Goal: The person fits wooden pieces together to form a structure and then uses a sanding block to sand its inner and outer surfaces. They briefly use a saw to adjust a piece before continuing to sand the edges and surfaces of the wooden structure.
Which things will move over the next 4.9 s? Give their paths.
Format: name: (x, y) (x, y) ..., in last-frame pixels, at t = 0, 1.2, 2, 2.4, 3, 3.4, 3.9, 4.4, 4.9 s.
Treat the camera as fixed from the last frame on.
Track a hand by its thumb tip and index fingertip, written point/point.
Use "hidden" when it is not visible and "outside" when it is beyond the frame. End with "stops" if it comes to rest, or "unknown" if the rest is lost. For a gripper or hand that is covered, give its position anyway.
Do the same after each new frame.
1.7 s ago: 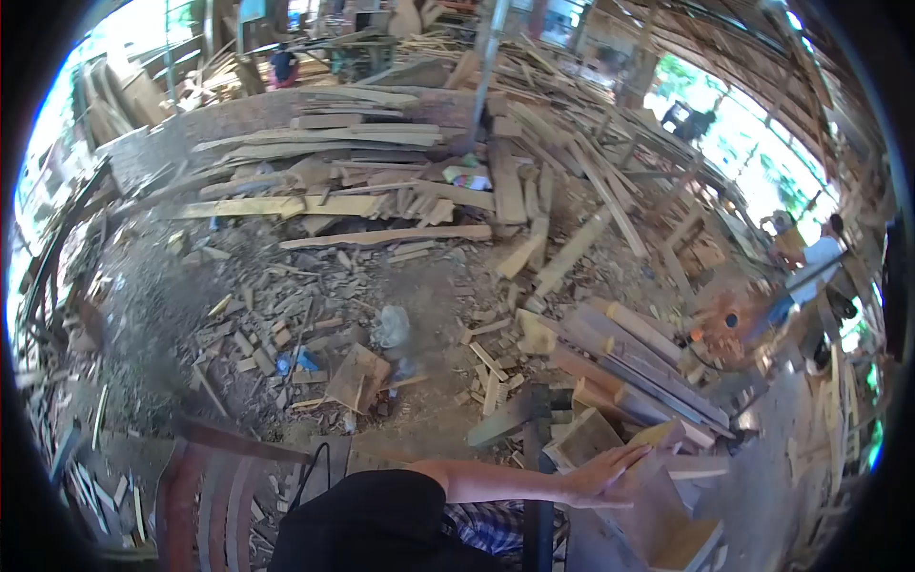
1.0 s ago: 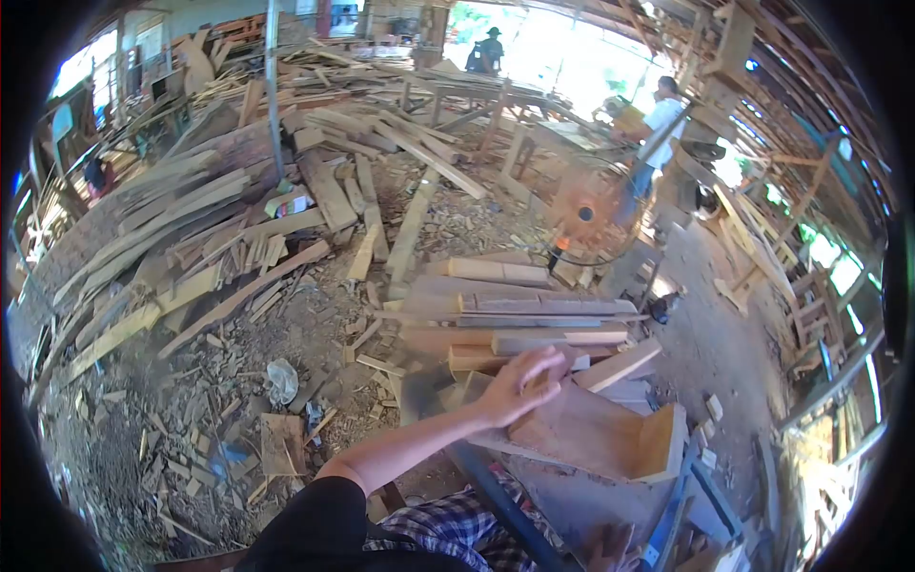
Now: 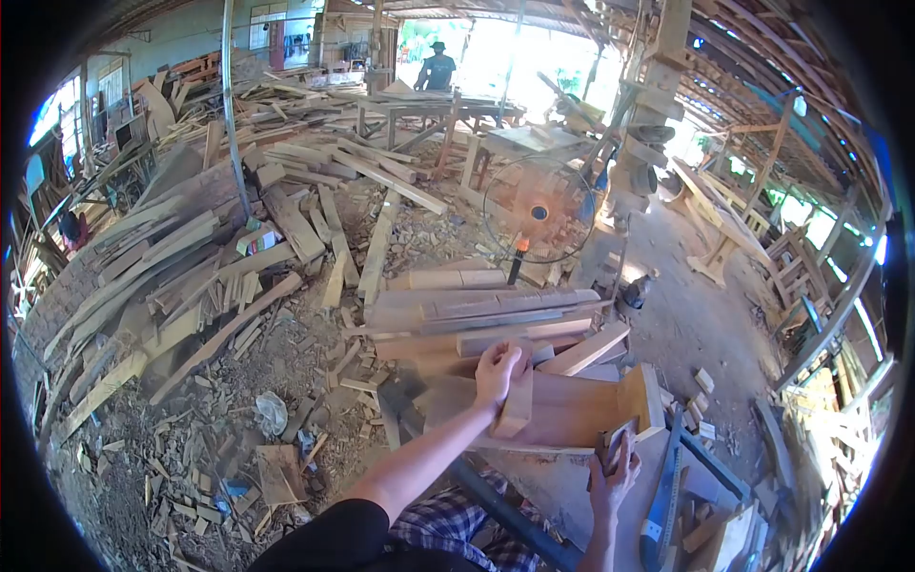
U-shaped wooden structure: (572, 408) (568, 400) (547, 396) (558, 398) (559, 394) (561, 392) (572, 396) (569, 404) (566, 408)
sanding block: (613, 446) (584, 369) (590, 374) (573, 398) (573, 387) (567, 390) (563, 394) (594, 370) (609, 391)
left hand: (515, 349)/(513, 342) (507, 388)/(501, 360) (527, 399)/(516, 353) (515, 359)/(519, 356) (511, 363)/(517, 361) (511, 363)/(517, 362) (511, 365)/(520, 369) (506, 358)/(522, 364) (501, 361)/(520, 367)
right hand: (591, 465)/(627, 437) (564, 388)/(582, 356) (577, 388)/(599, 358) (556, 416)/(575, 379) (561, 404)/(580, 374) (551, 412)/(569, 377) (553, 411)/(571, 379) (570, 393)/(587, 363) (582, 412)/(602, 381)

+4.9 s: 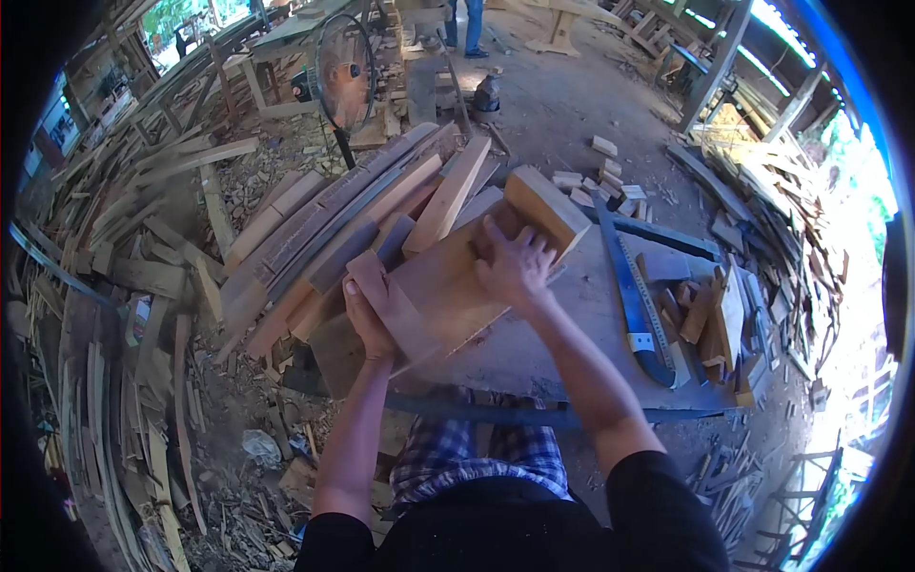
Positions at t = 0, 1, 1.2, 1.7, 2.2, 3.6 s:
U-shaped wooden structure: (455, 283) (469, 280) (467, 276) (470, 280) (470, 278) (484, 279)
sanding block: (496, 232) (586, 348) (588, 346) (590, 344) (588, 346) (587, 354)
left hand: (344, 286)/(374, 271) (437, 364)/(392, 339) (427, 369)/(391, 340) (401, 365)/(354, 323) (354, 305)/(346, 274) (463, 387)/(445, 328)
right hand: (479, 272)/(481, 224) (575, 366)/(597, 331) stops

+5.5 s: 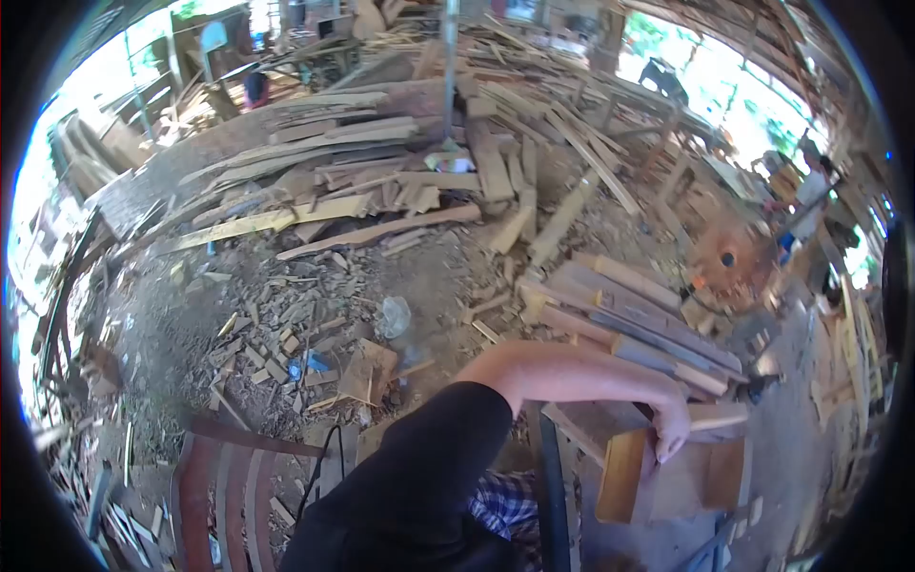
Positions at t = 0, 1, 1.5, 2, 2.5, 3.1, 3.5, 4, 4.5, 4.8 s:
U-shaped wooden structure: (675, 479) (662, 488) (655, 484) (654, 484) (654, 484) (662, 488) (665, 486) (663, 488) (655, 506) (654, 508)
left hand: (654, 466)/(653, 463) (666, 456)/(660, 457) (659, 451)/(663, 455) (665, 449)/(674, 449) (615, 419)/(625, 416) (638, 458)/(668, 458) (634, 467)/(670, 458) (618, 485)/(639, 466) (600, 546)/(630, 511) (591, 535)/(630, 484)
right hand: (619, 555)/(650, 554) outside stops

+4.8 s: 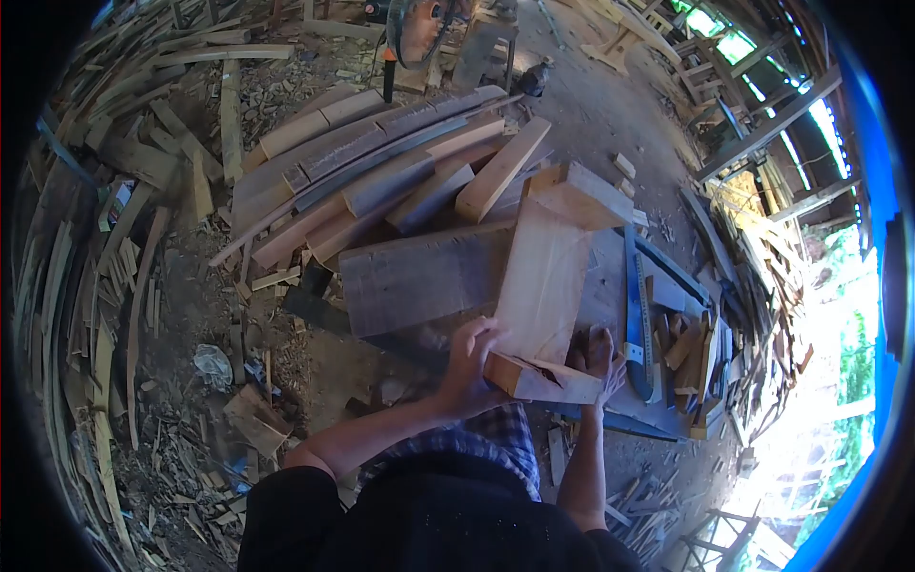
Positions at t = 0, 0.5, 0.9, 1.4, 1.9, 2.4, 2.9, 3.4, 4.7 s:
U-shaped wooden structure: (546, 283) (544, 287) (536, 288) (504, 267) (523, 264) (537, 269) (551, 317) (582, 307) (590, 307)
sanding block: (596, 345) (596, 344) (597, 343) (602, 340) (604, 342) (608, 343) (642, 378) (659, 394) (652, 252)
left hand: (524, 390)/(502, 328) (521, 394)/(480, 324) (521, 386)/(508, 327) (452, 345)/(424, 319) (549, 390)/(543, 315) (567, 372)/(522, 298) (451, 299)/(500, 321) (522, 307)/(533, 303) (588, 360)/(585, 326)
right hand: (577, 356)/(609, 332) (578, 354)/(609, 331) (579, 354)/(610, 332) (581, 356)/(611, 333) (582, 355)/(613, 334) (586, 360)/(616, 337) (632, 383)/(653, 370) (648, 397)/(674, 382) (633, 270)/(657, 242)

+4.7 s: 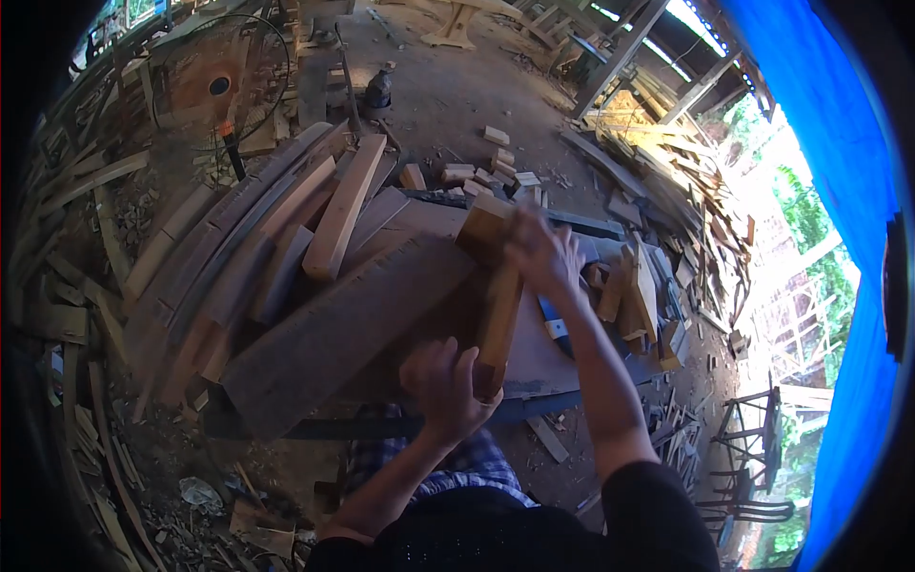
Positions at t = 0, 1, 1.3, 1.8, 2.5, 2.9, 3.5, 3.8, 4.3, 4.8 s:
U-shaped wooden structure: (489, 307) (482, 284) (482, 296) (482, 297) (487, 289) (494, 279) (496, 277) (499, 290) (497, 293) (492, 284)
sanding block: (523, 229) (502, 337) (526, 205) (524, 234) (531, 203) (511, 334) (506, 338) (539, 197) (531, 236) (513, 353)
right hand: (509, 258)/(524, 215) (490, 363)/(500, 303) (511, 224)/(534, 188) (506, 252)/(531, 212) (514, 220)/(542, 188) (493, 357)/(519, 303) (494, 345)/(520, 292) (526, 215)/(551, 190) (515, 266)/(536, 224) (502, 368)/(520, 310)

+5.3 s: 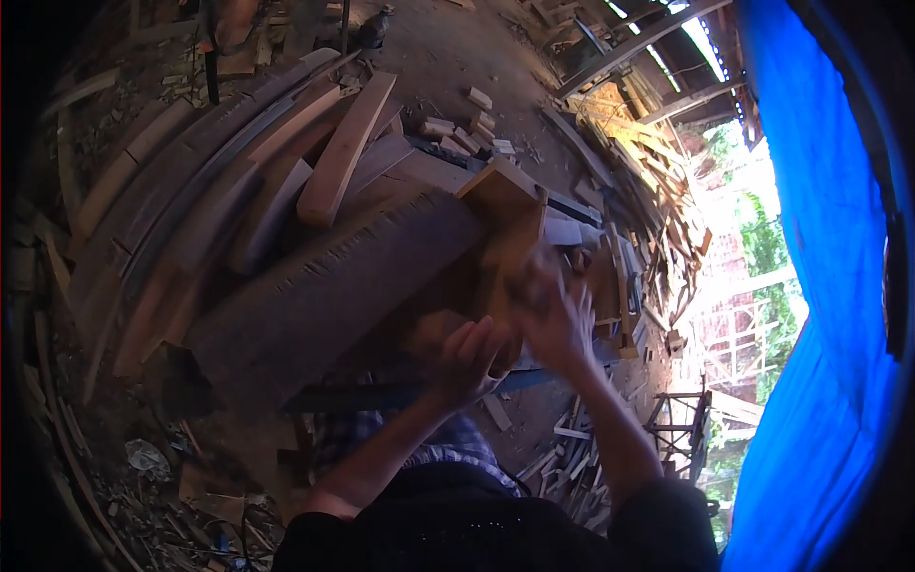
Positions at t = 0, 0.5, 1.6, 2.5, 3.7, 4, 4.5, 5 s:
U-shaped wooden structure: (505, 265) (492, 270) (495, 262) (507, 269) (517, 252) (511, 239) (506, 240) (501, 237)
sanding block: (533, 283) (530, 260) hidden (557, 257) (535, 189) (529, 248) (531, 308) (540, 277)
left hand: (505, 352)/(504, 328) (511, 352)/(502, 330) (506, 351)/(504, 323) (491, 374)/(496, 323) (525, 352)/(509, 331) (512, 351)/(507, 325) (513, 344)/(504, 302) (507, 347)/(490, 308)
right hand: (516, 312)/(539, 258) (521, 293)/(533, 242) (534, 294)/(545, 240) (538, 271)/(565, 234) (516, 217)/(537, 182) (519, 257)/(541, 212) (523, 314)/(541, 263) (523, 298)/(541, 246)

